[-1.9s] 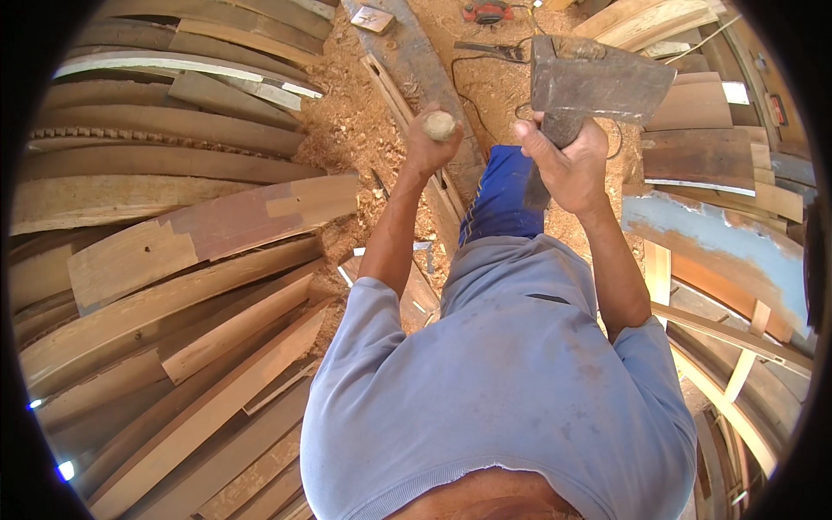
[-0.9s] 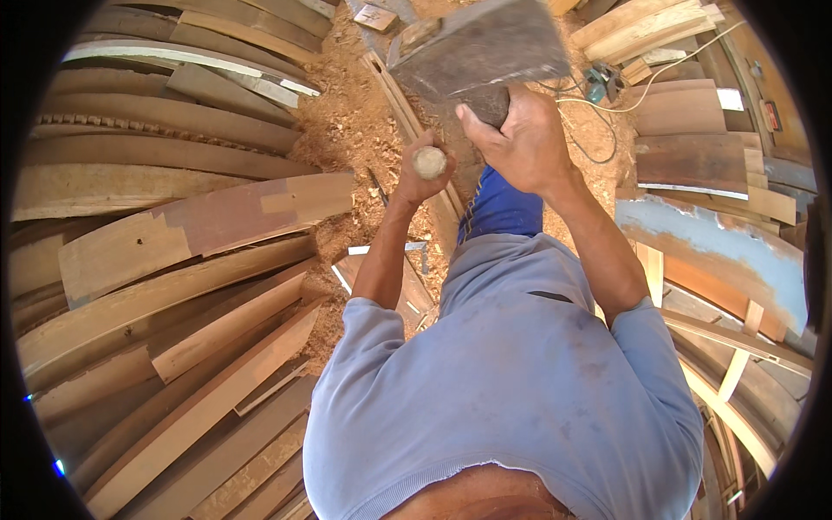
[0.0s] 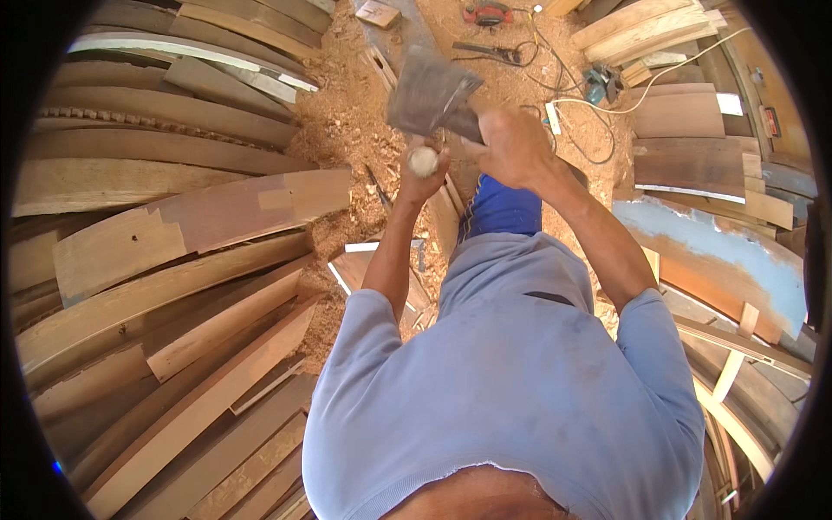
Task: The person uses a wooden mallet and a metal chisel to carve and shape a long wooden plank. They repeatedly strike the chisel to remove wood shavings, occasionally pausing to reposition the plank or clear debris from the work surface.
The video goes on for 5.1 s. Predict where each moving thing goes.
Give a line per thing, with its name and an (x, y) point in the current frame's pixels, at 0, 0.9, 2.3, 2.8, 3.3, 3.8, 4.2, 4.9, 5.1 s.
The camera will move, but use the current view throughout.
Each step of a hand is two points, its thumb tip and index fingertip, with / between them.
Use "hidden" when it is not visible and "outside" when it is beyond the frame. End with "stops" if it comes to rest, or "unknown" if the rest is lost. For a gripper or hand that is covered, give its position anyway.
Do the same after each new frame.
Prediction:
broad steel hatchet with dark handle: (449, 110) (598, 67) (455, 85) (442, 146) (576, 87) (590, 93) (454, 116) (468, 97) (451, 136)
chisel with worn round wooden handle: (422, 162) (402, 146) (412, 150) (429, 176) (419, 117) (423, 144) (422, 176) (421, 161) (425, 163)
left hand: (447, 155)/(439, 152) (428, 132)/(419, 139) (439, 144)/(431, 142) (452, 166)/(445, 154) (450, 110)/(437, 111) (449, 136)/(438, 134) (448, 160)/(438, 161) (448, 156)/(440, 151) (448, 155)/(442, 143)
right hand: (465, 143)/(469, 110) (492, 97)/(498, 92) (446, 130)/(455, 111) (466, 169)/(468, 141) (523, 131)/(534, 112) (530, 126)/(537, 110) (474, 154)/(475, 124) (455, 144)/(466, 122) (470, 154)/(480, 136)

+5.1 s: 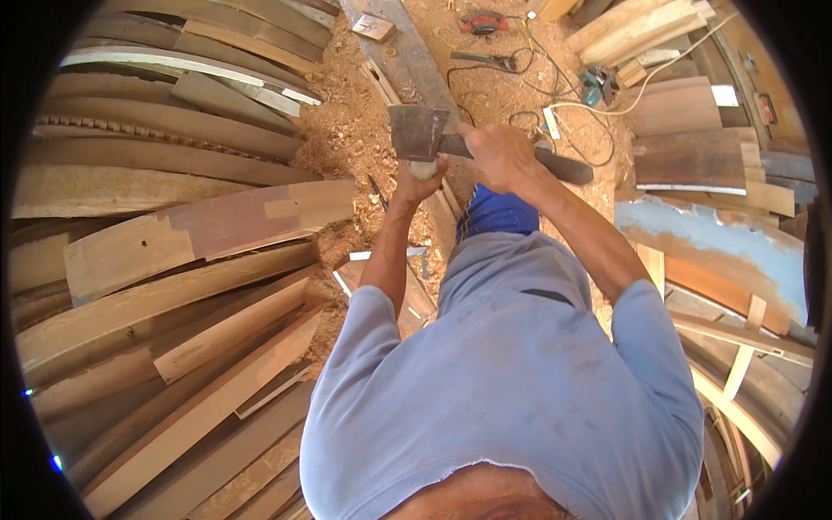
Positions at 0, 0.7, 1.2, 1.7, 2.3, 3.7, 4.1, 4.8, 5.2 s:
broad steel hatchet with dark handle: (442, 140) (442, 157) (489, 165) (540, 172) (539, 131) (456, 115) (444, 150) (501, 73) (436, 100)
chisel with worn round wooden handle: (422, 169) (426, 180) (417, 122) (427, 125) (429, 132) (425, 164) (418, 178) (415, 149) (420, 166)
left hand: (444, 161)/(437, 149) (446, 172)/(439, 157) (439, 117)/(430, 120) (451, 119)/(441, 120) (451, 127)/(441, 126) (447, 158)/(439, 156) (443, 165)/(434, 151) (438, 141)/(431, 138) (442, 156)/(434, 150)
right hand: (461, 156)/(470, 138) (455, 178)/(450, 149) (464, 200)/(467, 182) (498, 201)/(502, 186) (495, 160)/(505, 149) (471, 158)/(478, 135) (468, 174)/(476, 159) (455, 126)/(466, 97) (458, 144)/(464, 121)

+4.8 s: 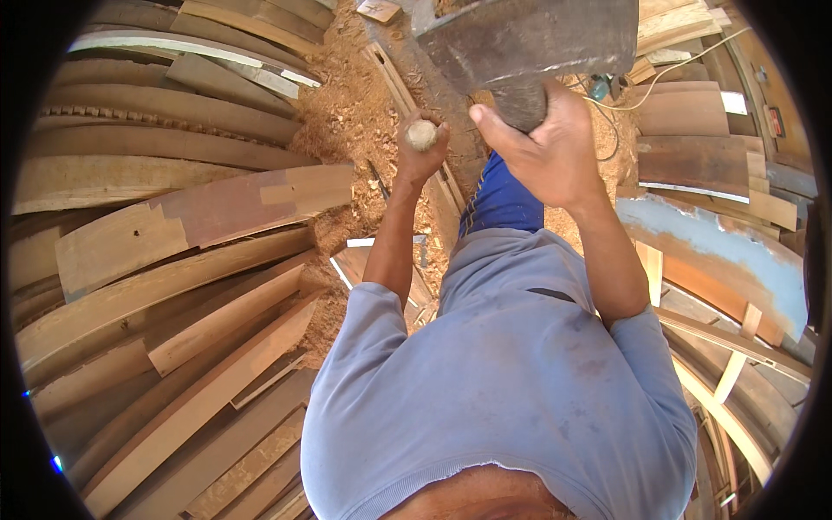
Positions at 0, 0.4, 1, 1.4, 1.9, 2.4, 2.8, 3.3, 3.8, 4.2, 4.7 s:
broad steel hatchet with dark handle: (526, 65) (450, 87) (455, 36) (452, 113) (542, 154) (568, 144) (499, 96) (464, 109) (449, 122) (453, 129) (493, 90)
chisel with worn round wooden handle: (421, 135) (425, 153) (412, 137) (440, 162) (410, 104) (436, 118) (450, 123) (430, 151) (415, 153) (426, 156) (412, 125)
left hand: (446, 128)/(438, 125) (448, 144)/(441, 137) (441, 135)/(436, 133) (464, 148)/(459, 136) (441, 96)/(432, 94) (456, 112)/(449, 110) (465, 124)/(461, 113) (448, 142)/(445, 137) (441, 145)/(437, 133) (450, 149)/(446, 134) (441, 120)/(437, 117)
right hand: (473, 117)/(486, 86) (471, 134)/(478, 110) (447, 93)/(456, 57) (477, 150)/(482, 128) (495, 183)/(502, 176) (510, 164)/(520, 164) (505, 139)/(516, 114) (476, 152)/(486, 127) (462, 156)/(470, 128) (477, 162)/(480, 136) (483, 154)/(489, 116)

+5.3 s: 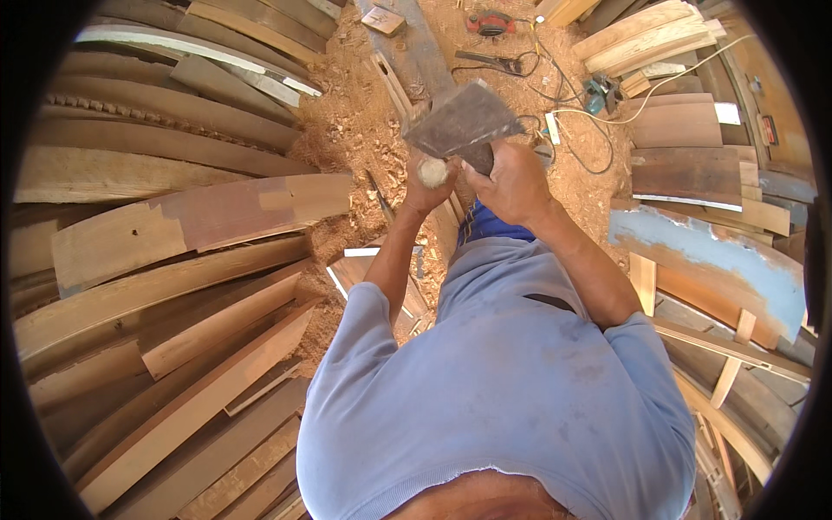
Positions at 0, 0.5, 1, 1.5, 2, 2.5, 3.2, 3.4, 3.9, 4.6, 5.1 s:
broad steel hatchet with dark handle: (468, 130) (507, 111) (547, 96) (478, 141) (455, 153) (498, 120) (556, 161) (569, 186) (569, 171) (456, 105) (462, 104)
chisel with worn round wooden handle: (433, 172) (428, 130) (449, 128) (430, 156) (422, 173) (421, 159) (391, 151) (438, 211) (433, 213) (426, 206) (376, 148)
left hand: (453, 162)/(449, 144) (455, 124)/(450, 112) (471, 129)/(467, 121) (458, 145)/(454, 136) (446, 157)/(442, 145) (446, 155)/(441, 138) (420, 146)/(405, 145) (457, 210)/(439, 204) (457, 212)/(440, 209) (417, 200)/(411, 176) (419, 228)/(407, 223)
right hand: (473, 171)/(479, 143) (489, 167)/(493, 137) (519, 138)/(532, 119) (493, 161)/(501, 141) (474, 170)/(477, 150) (481, 171)/(483, 132) (545, 197)/(549, 179) (561, 218)/(564, 206) (575, 203)/(576, 192) (449, 120)/(455, 122) (455, 124)/(462, 123)

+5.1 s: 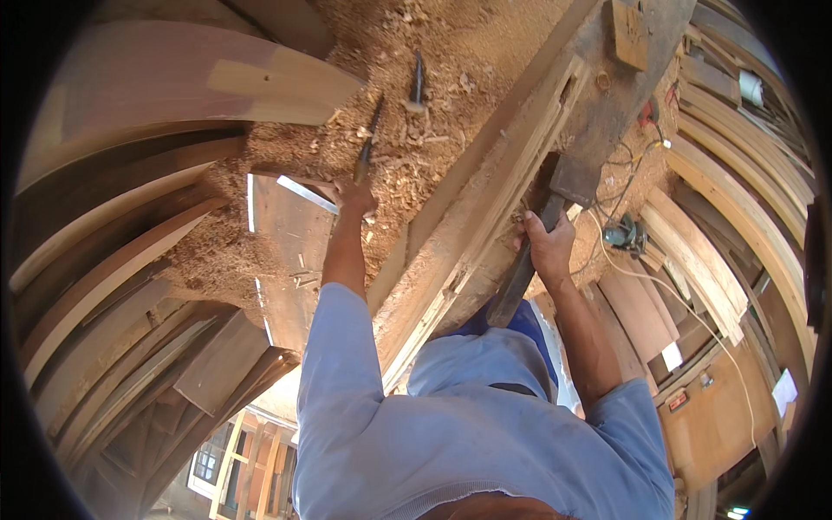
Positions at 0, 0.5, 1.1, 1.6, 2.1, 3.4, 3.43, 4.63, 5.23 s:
broad steel hatchet with dark handle: (559, 201) (548, 192) (615, 399) (528, 444) (525, 431) (512, 421) (512, 422) outside (552, 426)
long chisel with pale wooden handle: (365, 152) (388, 187) (430, 247) (424, 228) (440, 241) (536, 348) (539, 354) (549, 354) (509, 394)
left hand: (377, 198)/(370, 177) (406, 178)/(403, 163) (441, 256)/(425, 237) (426, 242)/(417, 223) (439, 251)/(432, 232) (555, 337)/(551, 301) (557, 341)/(552, 307) (565, 327)/(556, 320) (545, 336)/(539, 329)
right hand: (529, 210)/(533, 211) (521, 204)/(526, 203) (574, 408)/(582, 398) (486, 462)/(497, 451) (464, 437)/(477, 431) (459, 424)/(478, 405) (460, 425)/(478, 407) outside/(595, 510) (550, 440)/(583, 426)

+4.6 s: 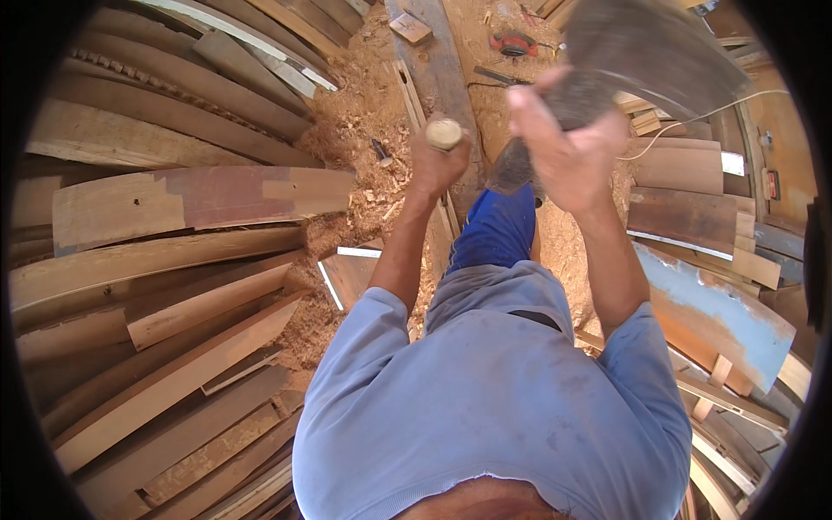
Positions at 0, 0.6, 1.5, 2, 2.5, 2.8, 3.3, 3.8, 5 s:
broad steel hatchet with dark handle: (614, 75) (467, 145) (550, 215) (635, 217) (673, 241) (559, 204) (651, 127) (586, 56) (523, 134)
long chisel with pale wooden handle: (443, 135) (437, 161) (426, 208) (403, 152) (405, 151) (458, 178) (448, 144) (436, 136) (413, 108)
left hand: (463, 132)/(455, 134) (462, 146)/(454, 146) (459, 207)/(451, 188) (433, 139)/(414, 145) (438, 147)/(424, 151) (478, 183)/(475, 170) (471, 149)/(461, 141) (455, 127)/(444, 124) (425, 94)/(406, 87)
right hand: (510, 116)/(521, 114) (494, 161)/(506, 137) (502, 238)/(508, 241) (560, 231)/(566, 233) (591, 236)/(596, 234) (522, 212)/(532, 193) (537, 133)/(546, 123) (516, 97)/(533, 92) (479, 171)/(490, 165)

